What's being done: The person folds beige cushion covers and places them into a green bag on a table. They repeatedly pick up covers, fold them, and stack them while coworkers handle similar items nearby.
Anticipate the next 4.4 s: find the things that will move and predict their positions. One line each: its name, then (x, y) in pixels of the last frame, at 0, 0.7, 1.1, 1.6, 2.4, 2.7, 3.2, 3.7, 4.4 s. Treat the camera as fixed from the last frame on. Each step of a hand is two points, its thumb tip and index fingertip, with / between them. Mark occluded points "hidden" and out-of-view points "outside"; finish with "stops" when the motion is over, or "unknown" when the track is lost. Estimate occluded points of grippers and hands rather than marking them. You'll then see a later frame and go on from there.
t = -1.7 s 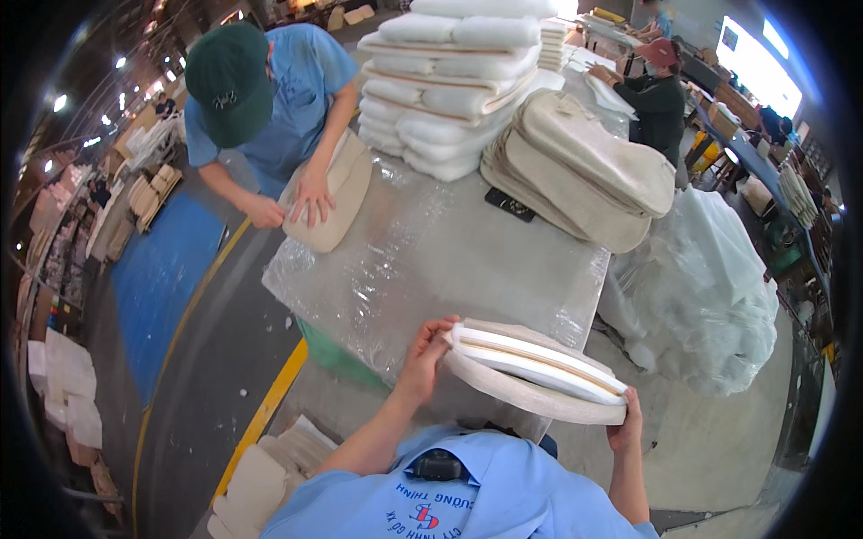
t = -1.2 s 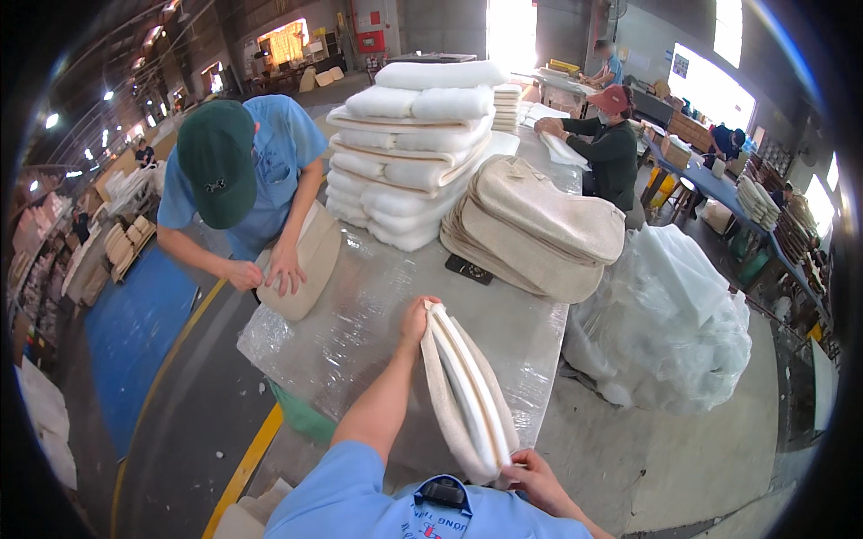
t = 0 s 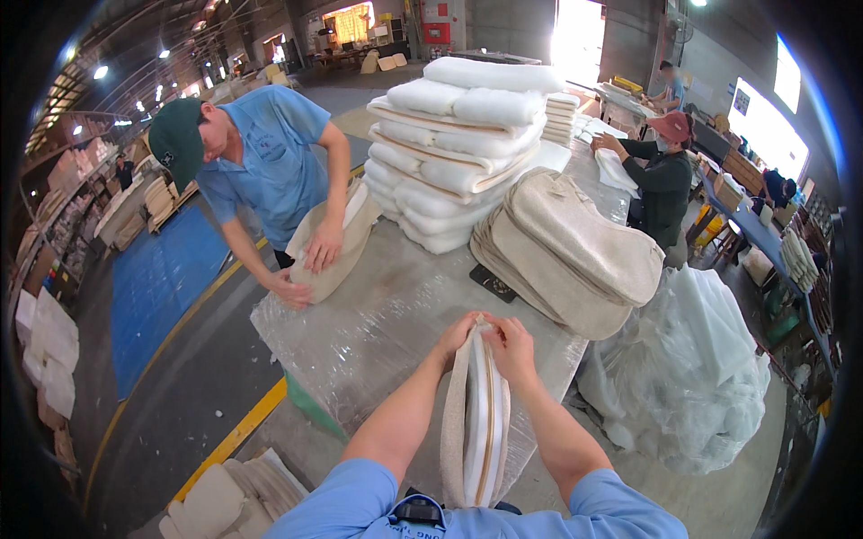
beige cushion cover with foam insert: (477, 420) (480, 422) (487, 427) (493, 407) (499, 411) (505, 400) (487, 404) stops
green woven bag: (314, 410) (314, 410) (314, 410) (314, 410) (314, 410) (314, 410) (314, 410) (322, 401) (294, 408)
small white scrap: hidden (479, 323) (470, 326) (408, 368) (315, 460) (263, 471) (247, 516) (243, 495) (238, 466)
left hand: (477, 313)/(493, 313) (471, 328)/(476, 311) (472, 327)/(471, 317) (410, 371)/(413, 362) (313, 457)/(318, 455) (261, 470)/(266, 466) (242, 517)/(246, 511) (261, 514)/(271, 512) (235, 467)/(239, 464)
right hand: (490, 330)/(492, 326) (484, 320)/(482, 320) (481, 324)/(475, 317) (484, 328)/(491, 297) (509, 381)/(509, 342) (501, 353)/(505, 332) (274, 402)/(280, 400) (288, 371)/(282, 362) (268, 393)/(278, 397)

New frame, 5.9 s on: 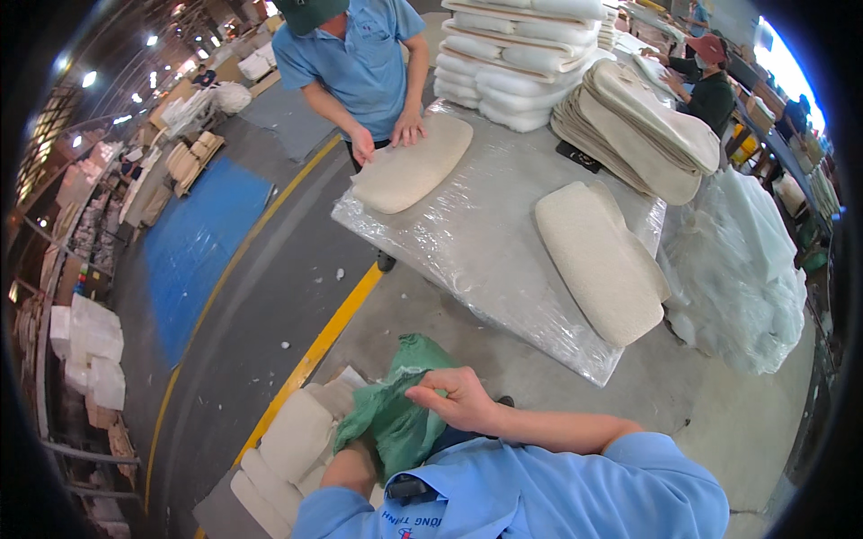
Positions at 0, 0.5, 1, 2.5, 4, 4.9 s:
green woven bag: (401, 408) (409, 407) (446, 348) (444, 332) (471, 340) (472, 341)
left hand: (409, 404)/(416, 399) (421, 421)/(428, 415) (438, 347)/(439, 333) (477, 292)/(474, 293) (484, 288)/(494, 276) (486, 282)/(494, 278)
right hand: (411, 393)/(419, 395) (423, 361)/(417, 341) (438, 348)/(435, 347) (469, 296)/(465, 288) (495, 278)/(494, 281) (494, 275)/(496, 273)

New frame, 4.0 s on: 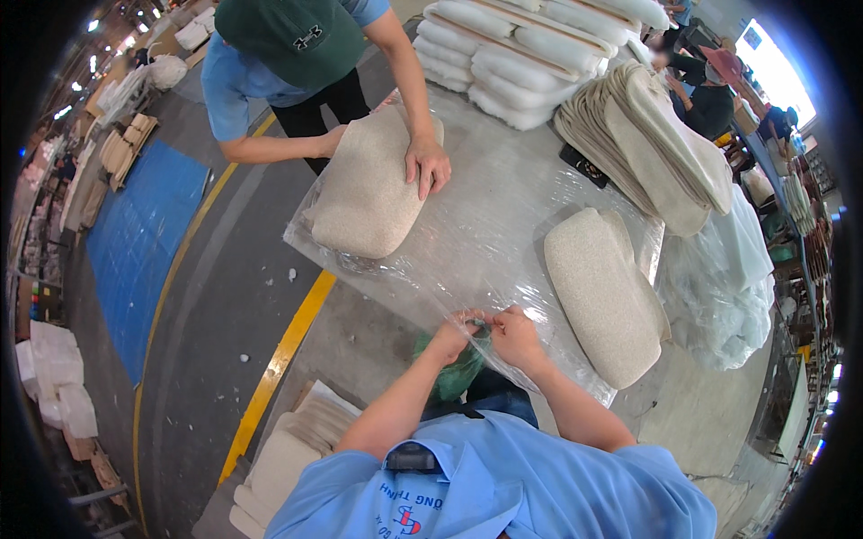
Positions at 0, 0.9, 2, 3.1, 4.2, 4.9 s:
green woven bag: (456, 367) (455, 369) (435, 383) (438, 383) (419, 377) (432, 380)
left hand: (480, 331)/(492, 318) (486, 332)/(493, 323) (469, 368)/(475, 366) (467, 366)/(465, 356) (452, 344)/(461, 334) (472, 333)/(466, 320)
right hand: (495, 325)/(493, 324) (494, 321)/(495, 318) (487, 368)/(487, 362) (476, 391)/(475, 391) (512, 331)/(509, 324) (460, 335)/(449, 326)

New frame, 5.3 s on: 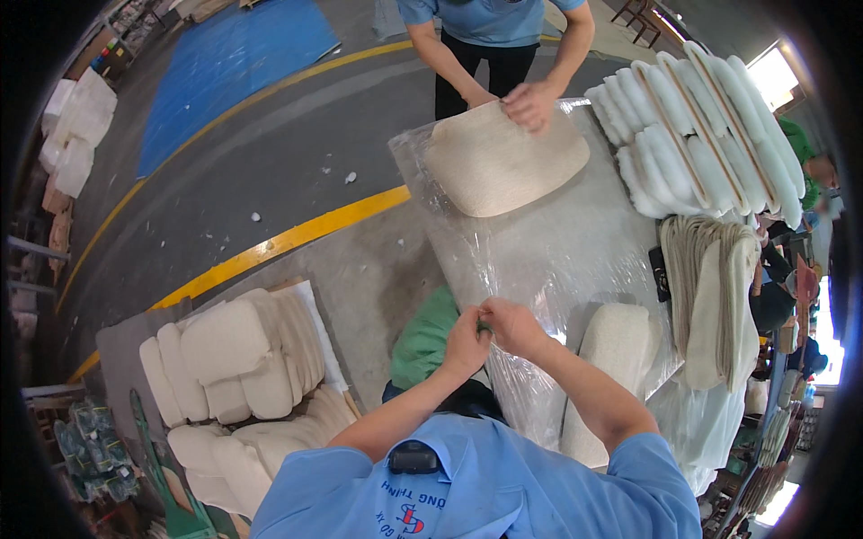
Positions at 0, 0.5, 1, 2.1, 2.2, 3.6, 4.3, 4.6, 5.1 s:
green woven bag: (427, 344) (430, 331) (446, 340) (462, 394) (461, 392) (460, 377) (445, 363) (438, 354) (439, 343)
left hand: (488, 327)/(484, 314) (483, 334)/(484, 317) (470, 334)/(471, 325) (473, 332)/(483, 328) (474, 330)/(484, 328) (478, 348)/(479, 332) (453, 336)/(455, 326) (436, 338)/(437, 327) (411, 337)/(418, 329)
right hand: (483, 321)/(484, 312) (480, 316)/(485, 310) (482, 337)/(481, 313) (482, 340)/(488, 334) (482, 341)/(488, 335) (513, 316)/(514, 318) (461, 341)/(463, 327) (459, 339)/(459, 328) (485, 388)/(487, 375)

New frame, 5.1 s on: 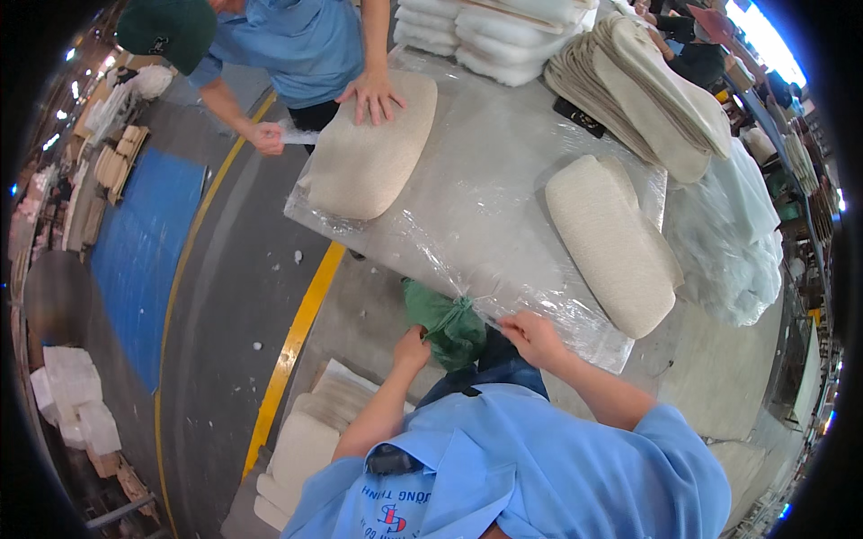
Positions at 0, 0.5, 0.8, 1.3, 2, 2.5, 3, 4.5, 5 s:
beige cushion cover with foam insert: (611, 244) (611, 244) (611, 244) (609, 246) (649, 300) (608, 345) (606, 341) (629, 322) (629, 332)
green woven bag: (448, 326) (448, 313) (540, 314) stops
left hand: (425, 339)/(425, 328) (407, 301)/(407, 294) (396, 301)/(391, 283) (589, 288)/(574, 290) (616, 338)/(622, 294) (598, 324)/(588, 308) (613, 298)/(596, 295) (553, 364)/(571, 325) (537, 362)/(532, 323)
right hand: (505, 333)/(498, 321) (537, 367)/(532, 361) (586, 362)/(584, 353) (647, 269)/(650, 264) (659, 331)/(645, 331) (649, 322)/(646, 330) (641, 299)/(640, 296) (657, 359)/(655, 326) (673, 362)/(671, 331)

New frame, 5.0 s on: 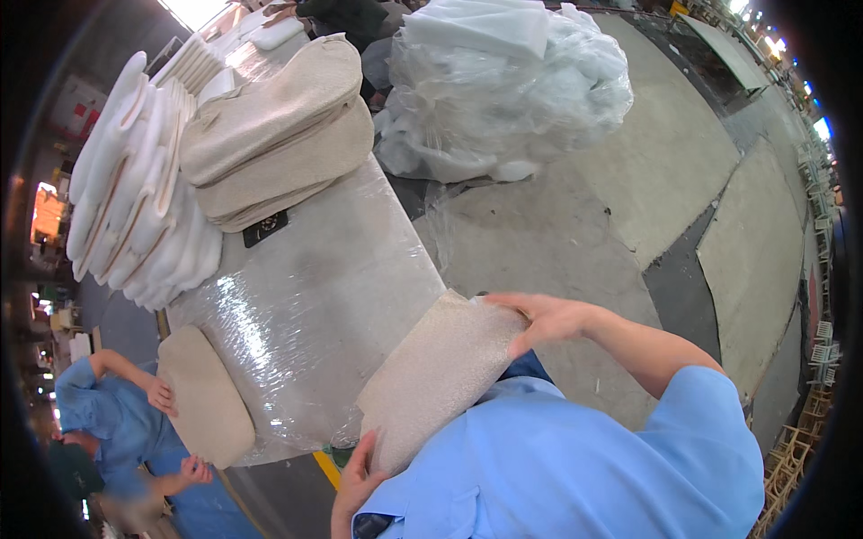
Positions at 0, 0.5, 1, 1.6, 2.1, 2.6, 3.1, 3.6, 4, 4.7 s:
beige cushion cover with foam insert: (434, 375) (437, 377) (458, 386) (386, 311) (381, 319) (402, 311) (388, 321) (371, 309) (359, 303) (343, 300)
left hand: (381, 465)/(364, 433) (368, 437)/(373, 443) (376, 432)/(380, 446) (265, 349)/(281, 331) (266, 263)/(282, 245) (327, 228)/(325, 209) (322, 235)/(325, 224) (305, 242)/(314, 238) (302, 262)/(314, 258) (298, 271)/(313, 265)
right hand: (511, 350)/(494, 306) (476, 334)/(504, 328) (469, 331)/(513, 314) (520, 230)/(482, 247) (472, 332)/(453, 329) (368, 258)/(365, 260) (333, 240)/(342, 254) (318, 259)/(342, 257) (323, 202)/(336, 236) (294, 226)/(309, 260)

